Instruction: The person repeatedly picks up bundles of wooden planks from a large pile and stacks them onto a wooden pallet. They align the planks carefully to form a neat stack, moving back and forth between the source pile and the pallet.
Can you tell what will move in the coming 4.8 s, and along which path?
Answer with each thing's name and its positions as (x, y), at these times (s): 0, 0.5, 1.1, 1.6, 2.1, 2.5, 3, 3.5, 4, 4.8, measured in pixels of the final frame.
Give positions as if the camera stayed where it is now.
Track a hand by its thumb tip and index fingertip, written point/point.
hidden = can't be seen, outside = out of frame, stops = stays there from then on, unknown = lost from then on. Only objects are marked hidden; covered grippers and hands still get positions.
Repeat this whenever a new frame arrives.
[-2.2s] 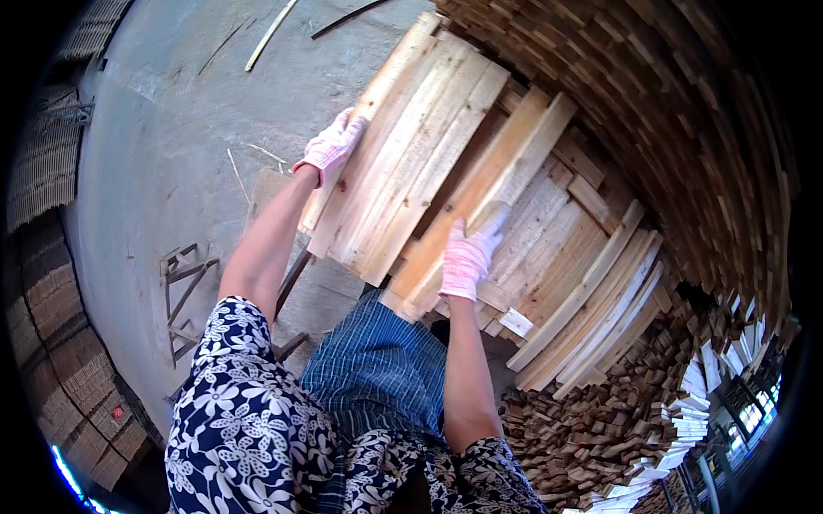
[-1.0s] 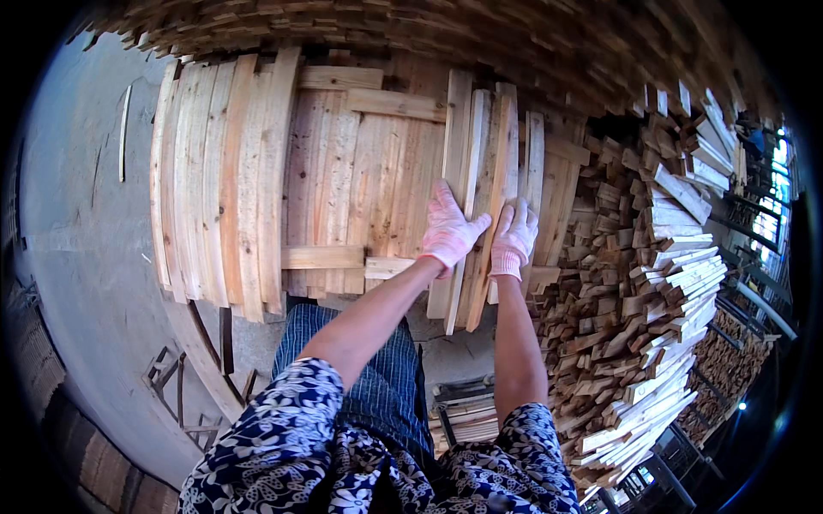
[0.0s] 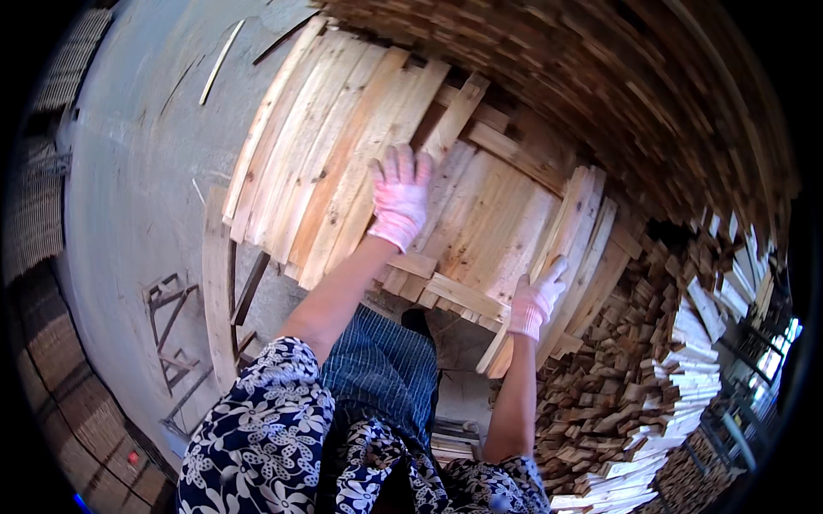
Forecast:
small bunch of pale planks: (411, 173) (391, 179) stops
small bunch of tan planks: (547, 263) (427, 194) stops
reddish-brown plank: (581, 276) (581, 276) (576, 263) (580, 288) (449, 201) (469, 217) (466, 225) stops
left hand: (424, 188)/(426, 156) (266, 126)/(260, 120) (390, 186)/(389, 151) (409, 203)/(410, 167) (417, 209)/(418, 171) (417, 211)/(416, 171) (399, 186)/(401, 153) outside/(583, 509) outside outside
right hand: (523, 274)/(565, 256) (415, 197)/(451, 176) (565, 274)/(590, 249) (560, 301)/(592, 282) (427, 208)/(461, 183) (458, 221)/(476, 199) (473, 341)/(500, 320) outside outside outside

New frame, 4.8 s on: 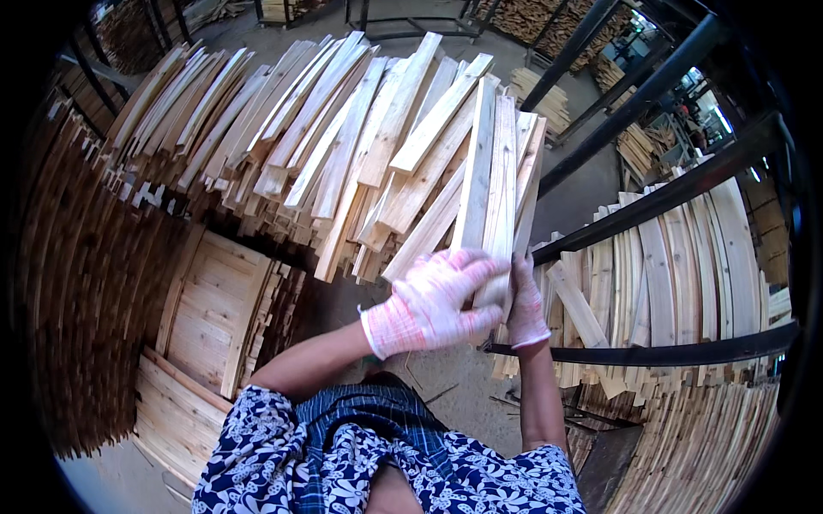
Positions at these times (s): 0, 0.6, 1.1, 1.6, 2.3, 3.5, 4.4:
large bundle of wooden planks: (499, 199) (497, 222) (451, 276) (447, 303) (401, 280) (214, 293) (209, 295)
left hand: (487, 302)/(491, 251) (491, 259)/(456, 210) (429, 275)/(403, 251) (442, 318)/(419, 257) (375, 335)/(352, 247) (206, 303)/(205, 319) (204, 359)/(209, 381)
right hand: (522, 250)/(500, 238) (545, 236)/(502, 219) (522, 276)/(485, 263) (519, 305)/(487, 279) (480, 285)/(444, 255) (208, 293)/(212, 251) (213, 320)/(206, 279)

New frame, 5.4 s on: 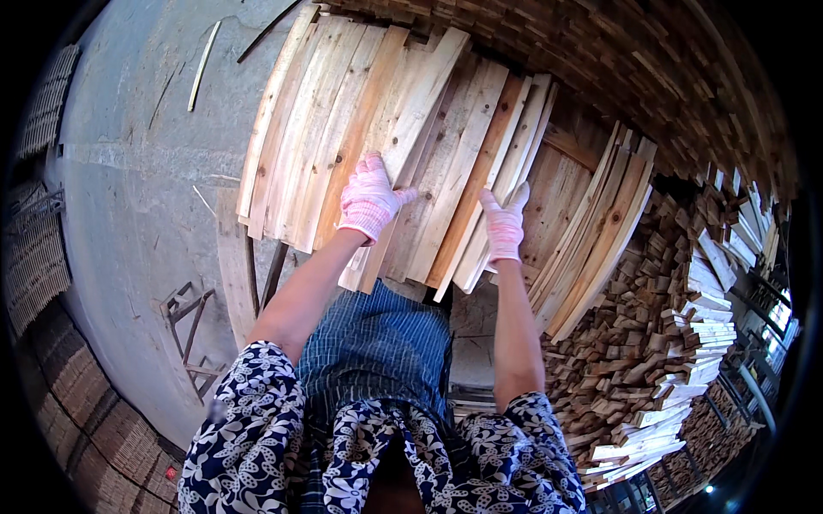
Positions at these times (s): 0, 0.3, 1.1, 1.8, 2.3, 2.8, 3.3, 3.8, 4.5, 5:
bunch of long pale planks: (405, 157) (398, 158) (332, 154) (430, 191) (532, 186) (499, 189) (508, 190) hidden hidden hidden
few pale planks: (504, 182) (482, 177) (483, 189) (484, 181) (484, 181) (484, 181) (484, 181) hidden hidden hidden
bunch of narrow wooden strips: hidden hidden hidden hidden hidden hidden hidden (540, 222) (451, 182) (454, 185)
left hand: (411, 193)/(369, 156) (410, 192)/(367, 156) (347, 185)/(312, 172) (420, 249)/(401, 223) (523, 230)/(531, 202) (507, 226)/(514, 199) (556, 237)/(542, 204) (550, 268)/(511, 231) (461, 207)/(424, 180) (460, 212)/(426, 177)
right hand: (481, 192)/(523, 186) (455, 191)/(505, 178) (475, 187)/(498, 171) (576, 261)/(603, 239) (585, 267)/(610, 254) (528, 225)/(530, 205) (592, 221)/(622, 221) (560, 240)/(599, 231) (545, 235)/(568, 221) (514, 221)/(551, 208)

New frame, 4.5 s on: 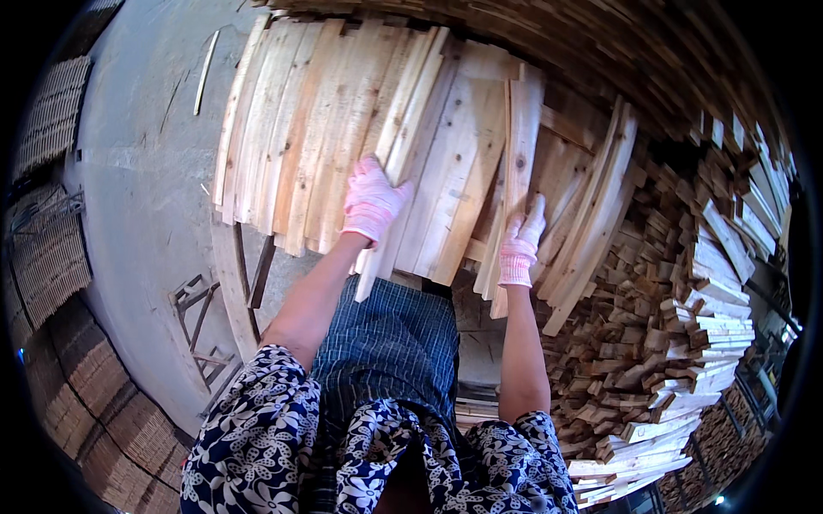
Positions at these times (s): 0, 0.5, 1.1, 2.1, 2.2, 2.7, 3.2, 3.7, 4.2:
large bundle of wooden planks: (589, 216) (589, 216) (579, 216) (518, 192) (520, 191) (530, 185) (530, 185) hidden hidden
bunch of narrow wooden strips: (399, 161) (407, 163) (361, 153) (374, 157) (376, 156) (419, 203) (385, 173) (401, 165) (327, 295)
pair of narrow wooden strips: hidden hidden hidden hidden hidden hidden (487, 183) (479, 149) (334, 37)
left hand: (410, 185)/(371, 161) (410, 190)/(375, 158) (379, 180)/(341, 152) (385, 184)/(344, 154) (388, 186)/(347, 156) (421, 231)/(401, 195) (376, 199)/(353, 169) (366, 164)/(342, 139) (286, 277)/(290, 273)
right hand: (510, 211)/(538, 195) (475, 198)/(516, 181) (559, 217)/(603, 203) (516, 192)/(536, 176) (519, 191)/(539, 172) (434, 196)/(471, 160) (472, 174)/(498, 151) (455, 144)/(464, 105) (339, 46)/(313, 29)

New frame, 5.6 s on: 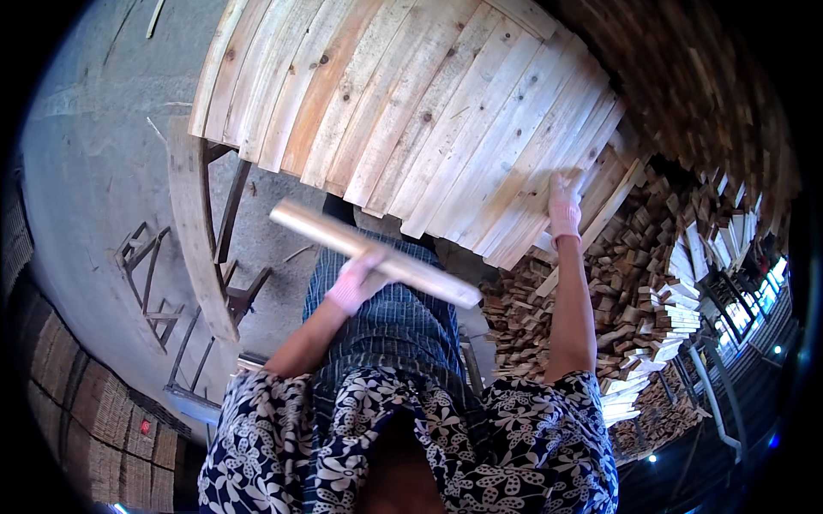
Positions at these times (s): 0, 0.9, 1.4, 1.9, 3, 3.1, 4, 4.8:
large bundle of wooden planks: (559, 186) (561, 177) (562, 170) (544, 164) hidden hidden hidden hidden
bunch of narrow wooden strips: (375, 254) (321, 140) stops
large bundle of mixed planks: hidden hidden hidden hidden (591, 406) (588, 413) (612, 409) (597, 399)
left hand: (376, 251)/(385, 241) (313, 176)/(291, 157) (209, 28)/(202, 29) (198, 32)/(194, 41) (576, 392)/(580, 353) (570, 395)/(580, 361) (620, 394)/(632, 365) (615, 379)/(607, 360)
right hand: (563, 173)/(574, 172) (397, 162)/(358, 144) (380, 168)/(373, 142) (571, 186)/(584, 176) (572, 414)/(561, 416) (583, 413)/(567, 416) (610, 398)/(606, 412) (585, 401)/(582, 395)

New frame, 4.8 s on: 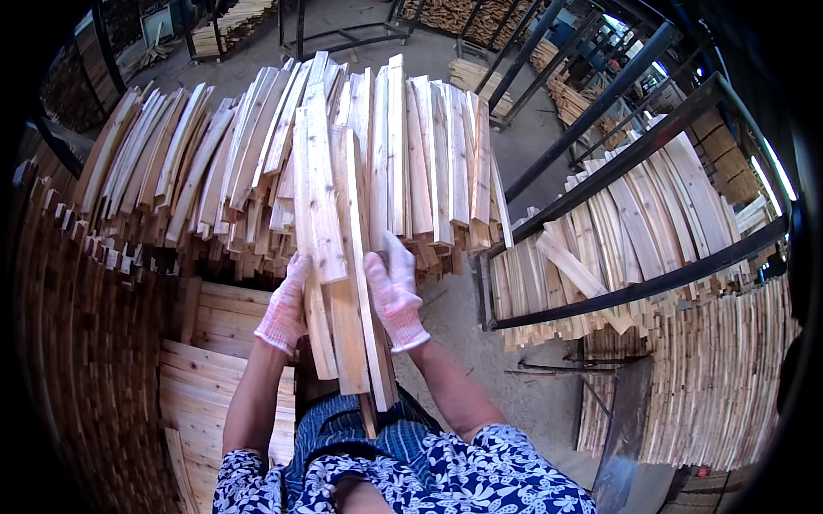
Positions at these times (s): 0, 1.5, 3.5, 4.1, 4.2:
large bundle of mixed planks: (337, 257) (259, 462) (220, 480) stops
pale yellow plank: hidden hidden (225, 410) (230, 383) (227, 358)
short pale plank pair: hidden hidden (253, 355) (254, 332) (254, 325)
left hand: (301, 252)/(310, 247) (251, 475)/(244, 465) (261, 414)/(241, 423) (266, 392)/(245, 401) (267, 368)/(243, 377)
right hand: (360, 257)/(378, 233) (247, 461)/(243, 425) (240, 364)/(235, 345) (256, 339)/(234, 317) (253, 332)/(230, 309)

